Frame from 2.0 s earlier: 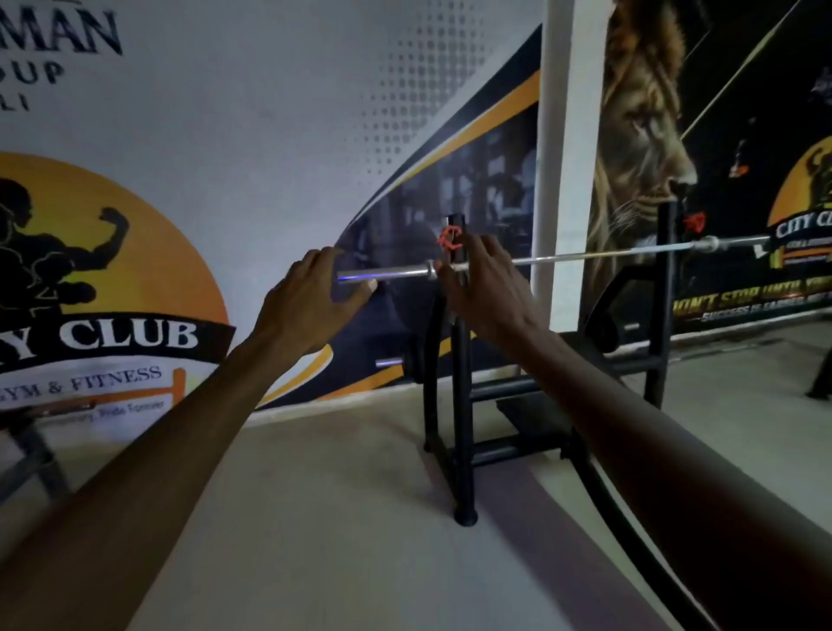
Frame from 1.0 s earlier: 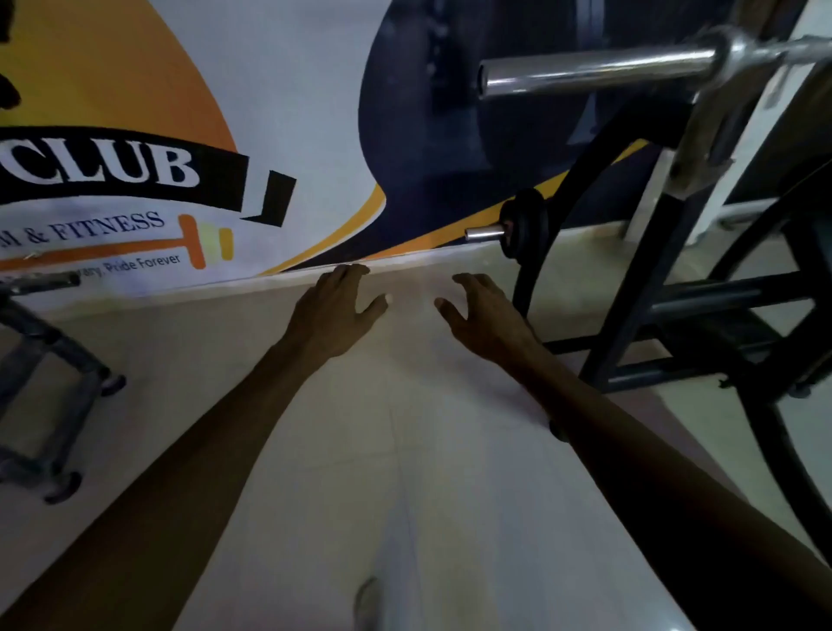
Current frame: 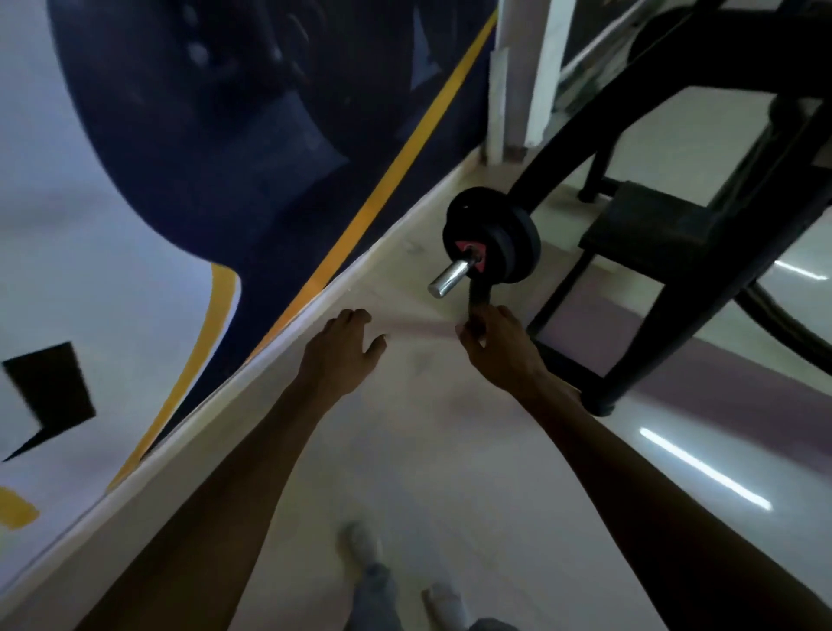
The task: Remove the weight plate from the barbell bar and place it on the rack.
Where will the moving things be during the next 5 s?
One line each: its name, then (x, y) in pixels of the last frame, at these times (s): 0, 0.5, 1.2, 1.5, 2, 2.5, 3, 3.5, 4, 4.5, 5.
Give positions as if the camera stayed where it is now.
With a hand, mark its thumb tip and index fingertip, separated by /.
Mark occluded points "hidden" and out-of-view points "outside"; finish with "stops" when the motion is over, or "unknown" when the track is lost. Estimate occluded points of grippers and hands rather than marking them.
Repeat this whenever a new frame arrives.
small black plate with pink triangle: (477, 251) (477, 251) (478, 251) (465, 267) (421, 312) (440, 306) (772, 377) outside outside outside outside
left hand: (385, 337)/(368, 318) (432, 243)/(430, 236) (459, 250)/(451, 222) (444, 260)/(443, 238) (397, 300)/(398, 287) (410, 280)/(434, 228) (651, 302)/(718, 189) outside outside outside outside
right hand: (459, 330)/(475, 321) (481, 265)/(494, 262) (484, 262)/(510, 258) (475, 282)/(496, 273) (440, 331)/(447, 323) (449, 342)/(478, 340) outside unknown

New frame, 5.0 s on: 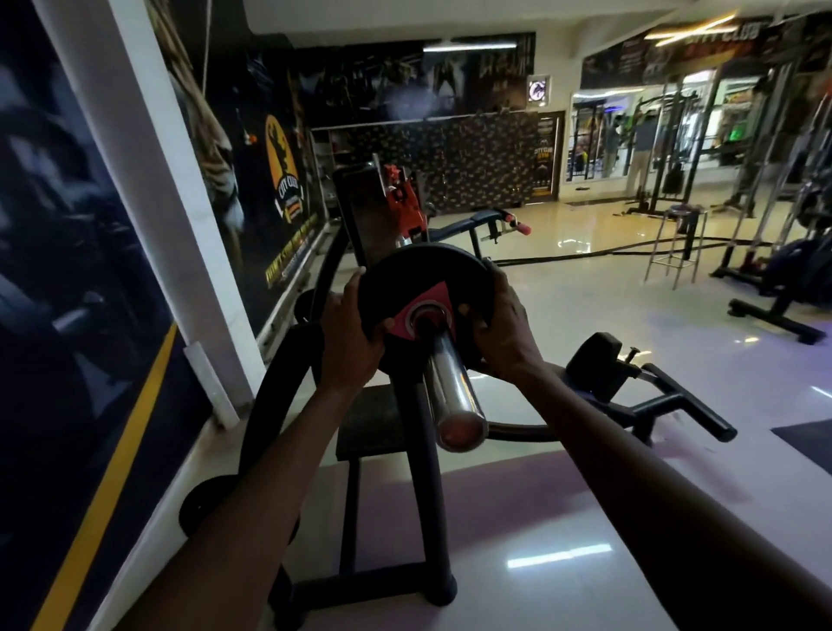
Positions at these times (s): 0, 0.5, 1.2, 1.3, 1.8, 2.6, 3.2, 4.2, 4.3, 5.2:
small black plate with pink triangle: (424, 310) (419, 286) stops
small black plate with pink triangle: (229, 525) (229, 525) (229, 525) (229, 525) (229, 525) (229, 525) (223, 564) outside outside (453, 440)
left hand: (400, 310)/(363, 273) (391, 289)/(363, 258) (296, 473)/(289, 462) (254, 525)/(249, 510) (93, 627)/(98, 615) (193, 552)/(185, 527) (187, 587)/(184, 561) outside outside (384, 487)/(338, 419)
right hand: (468, 309)/(485, 263) (451, 280)/(462, 244) (380, 461)/(387, 450) (331, 503)/(341, 490) (172, 592)/(186, 582) (243, 537)/(268, 511) (251, 567)/(258, 544) outside outside (511, 470)/(552, 417)

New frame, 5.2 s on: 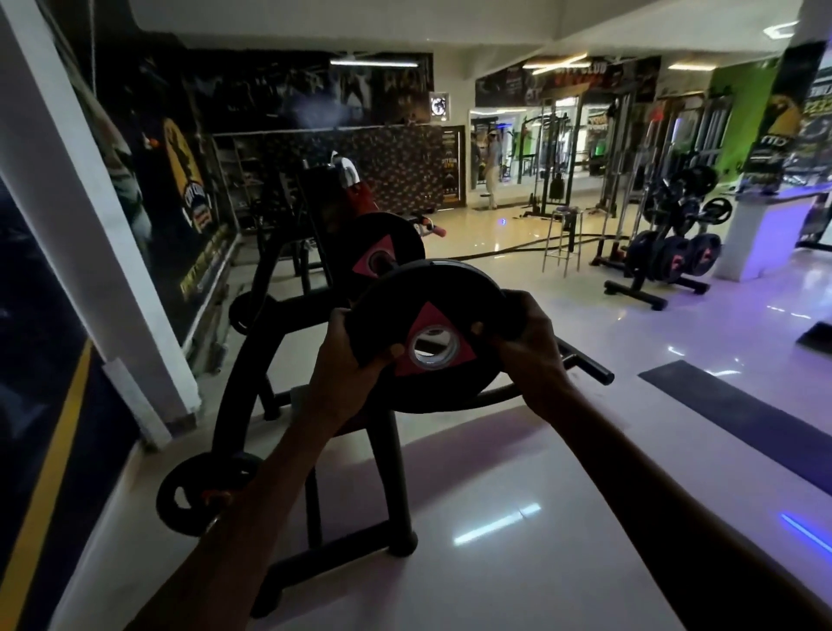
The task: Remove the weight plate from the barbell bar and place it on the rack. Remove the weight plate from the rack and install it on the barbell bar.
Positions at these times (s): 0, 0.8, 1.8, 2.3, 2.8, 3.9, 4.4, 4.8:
small black plate with pink triangle: (430, 337) (415, 307) (369, 269) (367, 269) (367, 269) hidden hidden hidden
left hand: (402, 348)/(366, 316) (399, 302)/(362, 269) (367, 262)/(334, 240) (384, 338)/(374, 329) (562, 417)/(549, 419) (698, 304)/(681, 300) (676, 259)/(662, 257) (638, 243)/(626, 241)
right hand: (472, 325)/(490, 297) (452, 286)/(463, 252) (403, 251)/(413, 224) (442, 308)/(447, 298) (610, 417)/(611, 405) (724, 308)/(729, 304) (698, 257)/(699, 254) (655, 239)/(655, 236)

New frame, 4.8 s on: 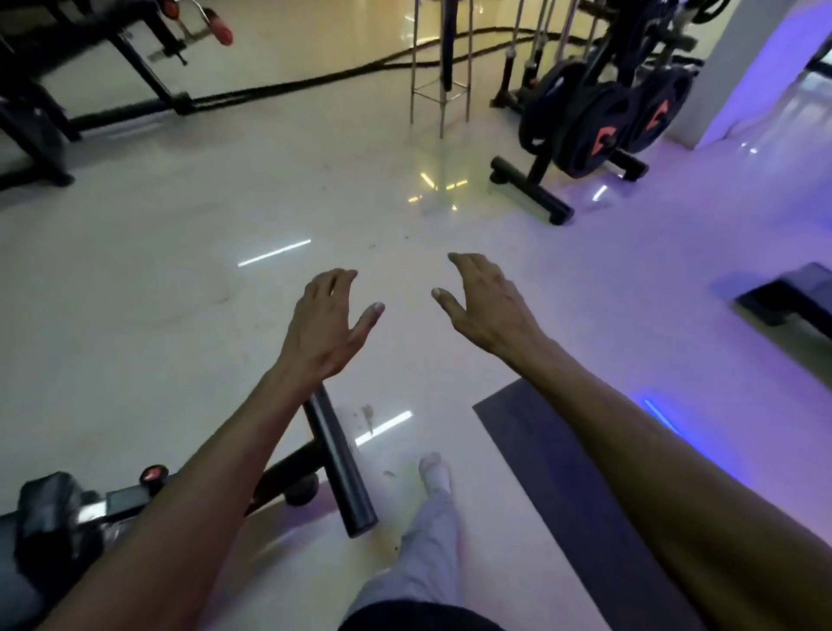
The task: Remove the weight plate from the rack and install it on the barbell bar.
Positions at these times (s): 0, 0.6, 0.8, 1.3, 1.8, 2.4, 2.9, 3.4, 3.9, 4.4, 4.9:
left hand: (377, 304)/(352, 274) (277, 123)/(251, 117) (237, 89)/(210, 88) (119, 54)/(92, 57) outside outside outside outside outside outside outside
right hand: (439, 289)/(456, 255) (313, 104)/(319, 86) (265, 69)/(268, 56) (132, 31)/(127, 22) outside outside outside outside outside outside outside

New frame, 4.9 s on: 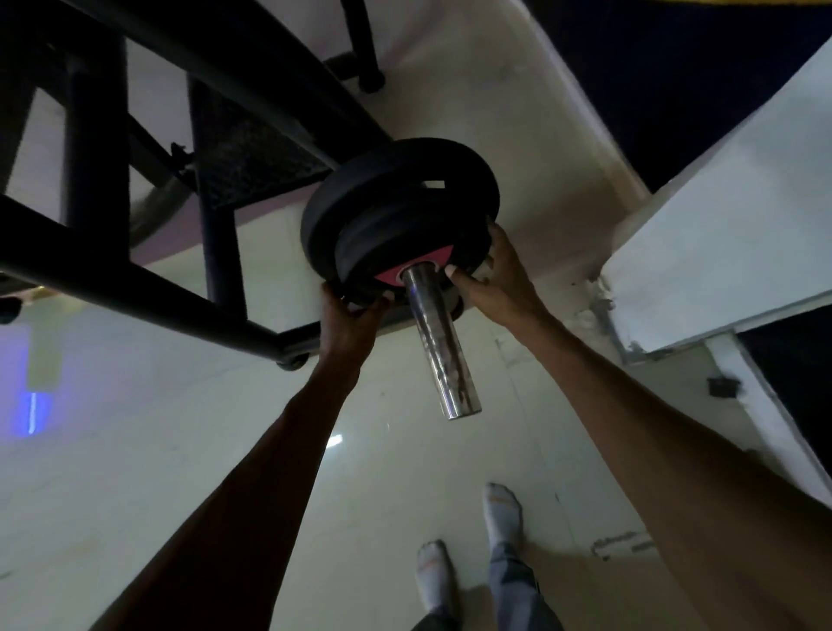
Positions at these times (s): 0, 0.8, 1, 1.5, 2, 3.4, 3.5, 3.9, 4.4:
small black plate with pink triangle: (410, 259) (448, 360) (463, 399) (446, 591) hidden hidden hidden hidden hidden
left hand: (391, 302)/(353, 280) (419, 397)/(397, 360) (436, 442)/(408, 398) outside/(353, 604) unknown
right hand: (448, 272)/(478, 219) (487, 373)/(499, 338) (500, 412)/(517, 381) outside/(533, 591) unknown

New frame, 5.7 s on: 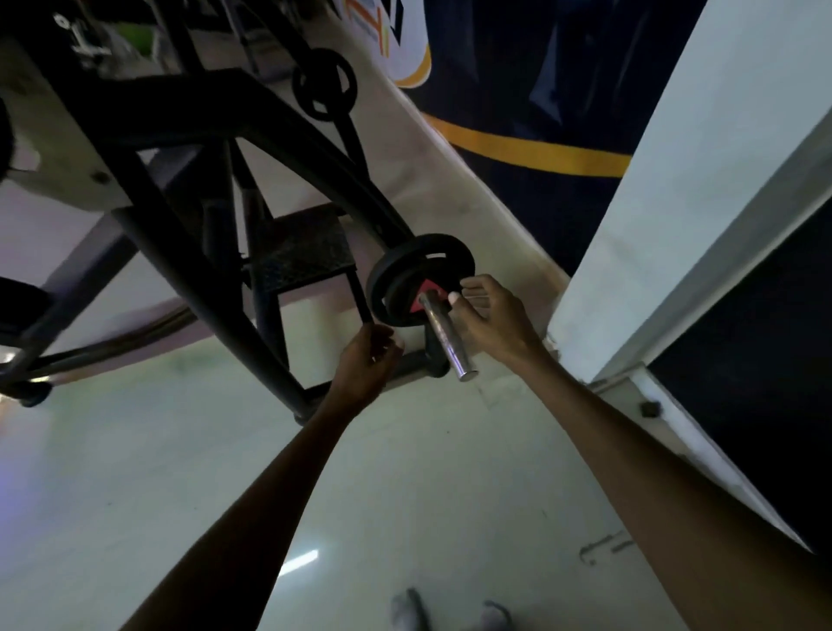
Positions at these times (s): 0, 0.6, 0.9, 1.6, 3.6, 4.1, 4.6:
small black plate with pink triangle: (426, 290) (427, 281) (426, 289) (467, 368) hidden outside outside
left hand: (399, 344)/(392, 335) (406, 302)/(386, 289) (414, 303)/(380, 296) (436, 390)/(428, 373) unknown
right hand: (454, 297)/(462, 287) (443, 281)/(457, 264) (444, 284)/(459, 270) (486, 363)/(496, 352) unknown

